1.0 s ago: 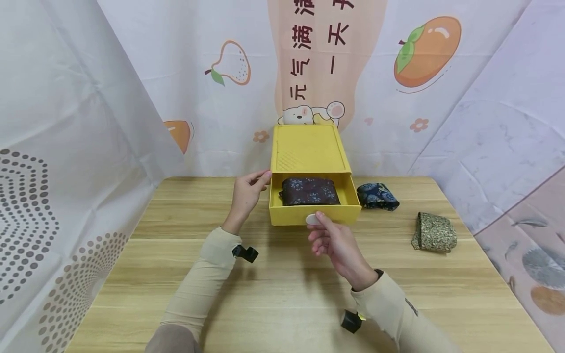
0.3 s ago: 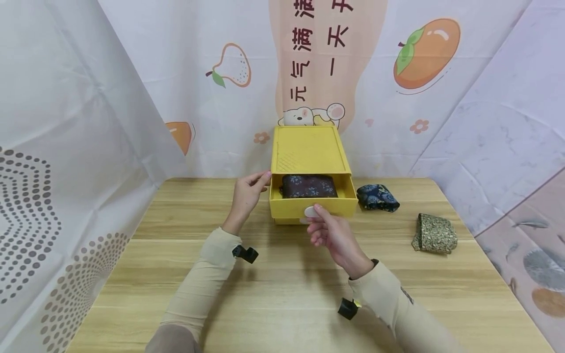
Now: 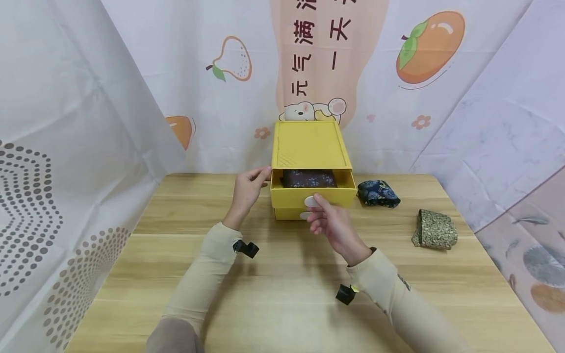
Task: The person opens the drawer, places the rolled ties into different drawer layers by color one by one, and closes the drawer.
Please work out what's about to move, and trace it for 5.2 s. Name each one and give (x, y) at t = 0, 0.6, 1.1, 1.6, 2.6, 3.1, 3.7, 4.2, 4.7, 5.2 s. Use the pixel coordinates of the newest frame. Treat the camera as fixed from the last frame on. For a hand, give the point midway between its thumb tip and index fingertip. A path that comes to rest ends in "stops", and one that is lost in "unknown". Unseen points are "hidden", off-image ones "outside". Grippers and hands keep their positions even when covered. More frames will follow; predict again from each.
yellow drawer with white handle: (313, 195) (313, 186) (312, 184) stops
yellow drawer with white handle: (298, 212) (298, 212) (298, 212) (298, 212) (298, 212) (298, 212) (298, 212) (298, 212) (298, 212) (304, 201)
right hand: (309, 203) (308, 193) (307, 188) (307, 184) (306, 183) (310, 186) (315, 196) (314, 202) (309, 204) (304, 203)

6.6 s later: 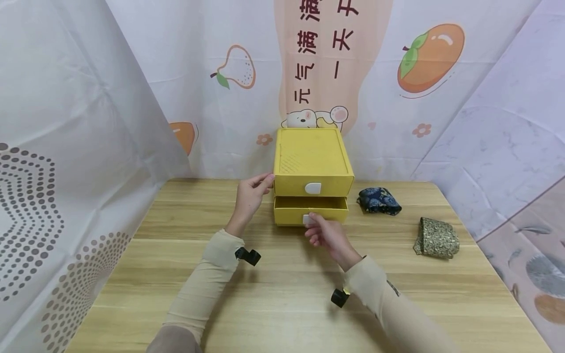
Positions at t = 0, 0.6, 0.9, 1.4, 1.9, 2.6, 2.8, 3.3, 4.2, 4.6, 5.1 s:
yellow drawer with white handle: (311, 213) (313, 220) (314, 223) stops
right hand: (305, 221) (308, 235) (309, 241) (310, 246) (313, 253) (357, 243) (365, 238) (373, 218) (382, 192) (382, 188) (383, 187)

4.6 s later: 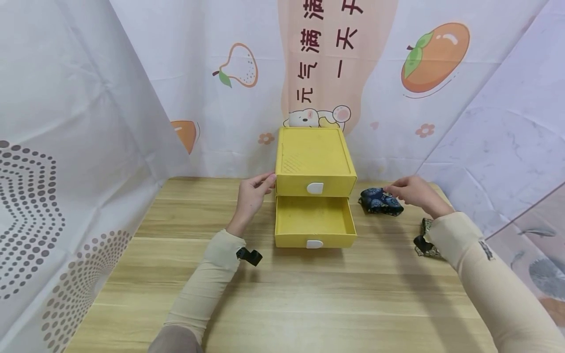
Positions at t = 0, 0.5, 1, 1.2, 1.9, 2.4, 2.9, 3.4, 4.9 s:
right hand: (385, 188) (385, 188) (386, 188) (387, 188) (388, 193) (388, 193) (386, 196) stops

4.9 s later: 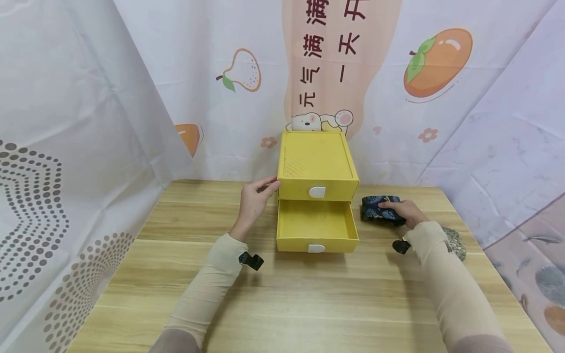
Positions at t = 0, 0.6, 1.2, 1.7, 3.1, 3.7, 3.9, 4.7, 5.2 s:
rolled blue patterned tie: (382, 209) (383, 202) (386, 195) (390, 191) (399, 186) (398, 186) (396, 187) (387, 186) (380, 188)
right hand: (391, 203) (393, 196) (394, 189) (394, 185) (401, 180) (401, 179) (399, 180) (390, 181) (382, 183)

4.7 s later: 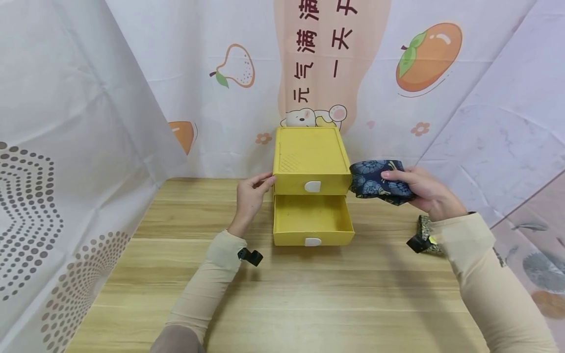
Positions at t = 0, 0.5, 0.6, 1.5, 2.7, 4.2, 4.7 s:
rolled blue patterned tie: (380, 180) (373, 182) (369, 183) (340, 193) (310, 213) stops
right hand: (383, 175) (376, 177) (372, 178) (340, 189) (309, 210) (324, 218) (321, 217)

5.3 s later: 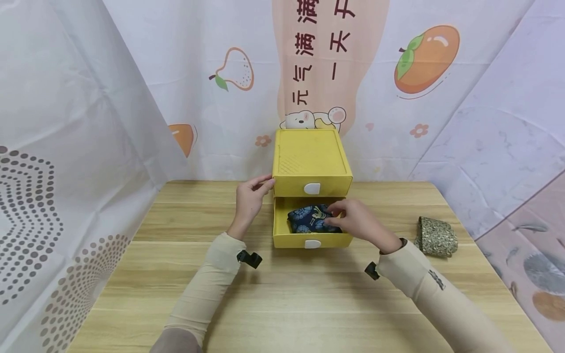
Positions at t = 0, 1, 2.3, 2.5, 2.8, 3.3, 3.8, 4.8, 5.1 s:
yellow drawer with white handle: (313, 237) (313, 237) (313, 237) (313, 237) (313, 237) (313, 232) (314, 225) (311, 209) (311, 207)
right hand: (325, 219) (320, 249) (307, 249) (306, 248) (305, 247) (303, 242) (304, 234) (302, 214) (302, 211)

